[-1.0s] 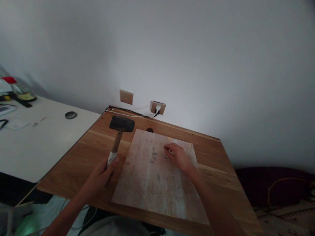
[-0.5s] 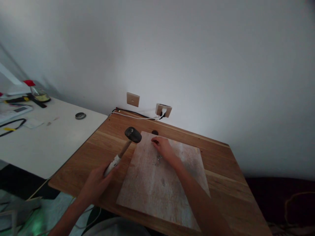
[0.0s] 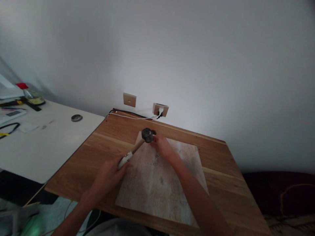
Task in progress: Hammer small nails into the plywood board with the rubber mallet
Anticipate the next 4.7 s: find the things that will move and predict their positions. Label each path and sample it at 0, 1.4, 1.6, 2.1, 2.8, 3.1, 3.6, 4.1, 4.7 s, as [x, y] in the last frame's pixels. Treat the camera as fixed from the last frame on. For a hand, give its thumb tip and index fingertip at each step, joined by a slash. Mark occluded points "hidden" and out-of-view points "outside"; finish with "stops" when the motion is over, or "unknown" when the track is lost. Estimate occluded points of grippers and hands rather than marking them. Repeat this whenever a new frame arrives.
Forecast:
rubber mallet with black head and white-wrapped wooden handle: [136, 147] [139, 146] [143, 145] [145, 145] [142, 148] [145, 147] [149, 146] [143, 146] [145, 147]
small metal nail: hidden hidden hidden [158, 156] [159, 144] [160, 143] hidden hidden hidden
left hand: [128, 162]/[128, 162] [133, 160]/[132, 161] [137, 159]/[135, 160] [138, 159]/[135, 160] [135, 162]/[133, 163] [138, 160]/[136, 160] [141, 159]/[139, 159] [136, 160]/[134, 159] [137, 161]/[136, 160]
right hand: [151, 143]/[150, 141] [155, 143]/[154, 145] [154, 145]/[156, 144] [161, 158]/[158, 159] [161, 146]/[158, 145] [160, 145]/[159, 145] [167, 153]/[163, 152] [169, 148]/[166, 149] [165, 145]/[163, 148]

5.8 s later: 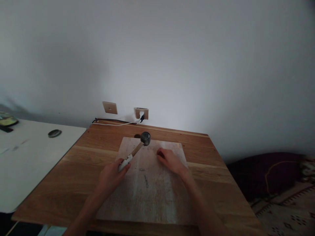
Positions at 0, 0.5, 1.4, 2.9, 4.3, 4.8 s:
rubber mallet with black head and white-wrapped wooden handle: [135, 151] [135, 151] [134, 148] [134, 151] [150, 154] [146, 151]
small metal nail: [157, 154] [154, 147] [150, 147] hidden hidden hidden
left hand: [127, 164]/[125, 164] [127, 166]/[125, 167] [128, 163]/[127, 163] [127, 166]/[126, 166] [142, 166]/[140, 165] [139, 164]/[137, 164]
right hand: [158, 156]/[156, 157] [155, 149]/[153, 148] [152, 149]/[150, 146] [155, 157]/[151, 156] [166, 155]/[165, 152] [147, 181]/[143, 182]

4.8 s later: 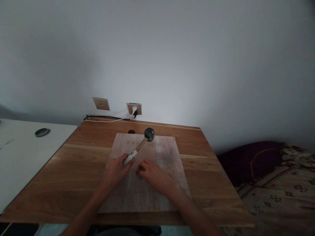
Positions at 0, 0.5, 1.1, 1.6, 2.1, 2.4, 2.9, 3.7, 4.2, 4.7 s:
rubber mallet with black head and white-wrapped wooden handle: [139, 146] [136, 147] [145, 145] [151, 146] [141, 145] [140, 145] [143, 148] [157, 148] [156, 157] [198, 167]
small metal nail: [137, 173] [158, 144] [158, 143] hidden hidden hidden hidden hidden hidden hidden
small metal nail: hidden [141, 177] [141, 177] [141, 177] [139, 177] [159, 145] [165, 143] hidden hidden hidden
left hand: [133, 159]/[131, 159] [129, 160]/[128, 162] [137, 159]/[135, 160] [143, 159]/[142, 159] [135, 158]/[134, 159] [134, 159]/[132, 161] [136, 161]/[135, 163] [150, 159]/[148, 160] [145, 168]/[145, 164] [108, 182]/[113, 173]
right hand: [141, 174]/[137, 176] [159, 146]/[155, 144] [159, 144]/[159, 145] [163, 157]/[161, 156] [141, 183]/[141, 185] [161, 149]/[157, 149] [167, 144]/[164, 143] [174, 151]/[174, 146] [185, 175]/[184, 170] [177, 197]/[177, 188]

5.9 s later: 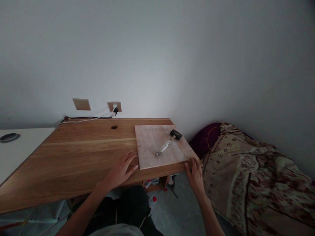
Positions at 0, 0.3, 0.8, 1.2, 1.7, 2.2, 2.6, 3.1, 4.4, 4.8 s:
left hand: [136, 166]/[136, 157] [136, 166]/[138, 158] [133, 161]/[135, 158] [134, 160]/[135, 159] [134, 160]/[135, 159] [139, 168]/[141, 159] [141, 173]/[144, 161] [141, 172]/[142, 158] [140, 169]/[141, 157] [139, 167]/[138, 161]

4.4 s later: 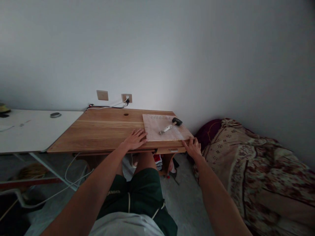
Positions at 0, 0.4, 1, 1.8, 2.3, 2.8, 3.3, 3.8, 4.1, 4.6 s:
square plywood board: [164, 127] [163, 128] [155, 129] [144, 132] stops
left hand: [147, 140]/[147, 134] [146, 138]/[145, 137] [139, 132]/[138, 131] [130, 131]/[128, 125] [132, 128]/[128, 124] [129, 126]/[127, 126] [126, 123]/[125, 125] stops
right hand: [184, 143]/[187, 137] [183, 142]/[188, 138] [179, 141]/[182, 140] [163, 134]/[165, 135] [163, 131]/[165, 128] [159, 125]/[163, 127] stops

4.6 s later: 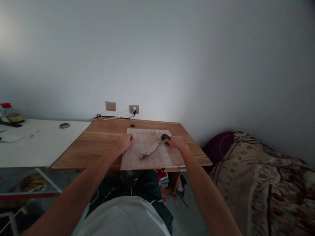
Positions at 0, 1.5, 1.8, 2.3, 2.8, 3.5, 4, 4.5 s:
rubber mallet with black head and white-wrapped wooden handle: [156, 146] [156, 150] [152, 151] stops
square plywood board: [151, 147] [149, 148] [145, 150] [144, 150] stops
left hand: [131, 138]/[131, 139] [138, 136]/[135, 130] [131, 137]/[128, 131] [130, 136]/[128, 129] [128, 134]/[131, 134] [129, 135]/[131, 132] [134, 139]/[136, 140] [135, 141]/[139, 141]
right hand: [166, 140]/[170, 141] [167, 144]/[171, 145] [164, 144]/[169, 147] [159, 132]/[160, 131] [157, 132]/[155, 132] [152, 133]/[151, 132] [148, 138]/[146, 138] [144, 139]/[141, 141]

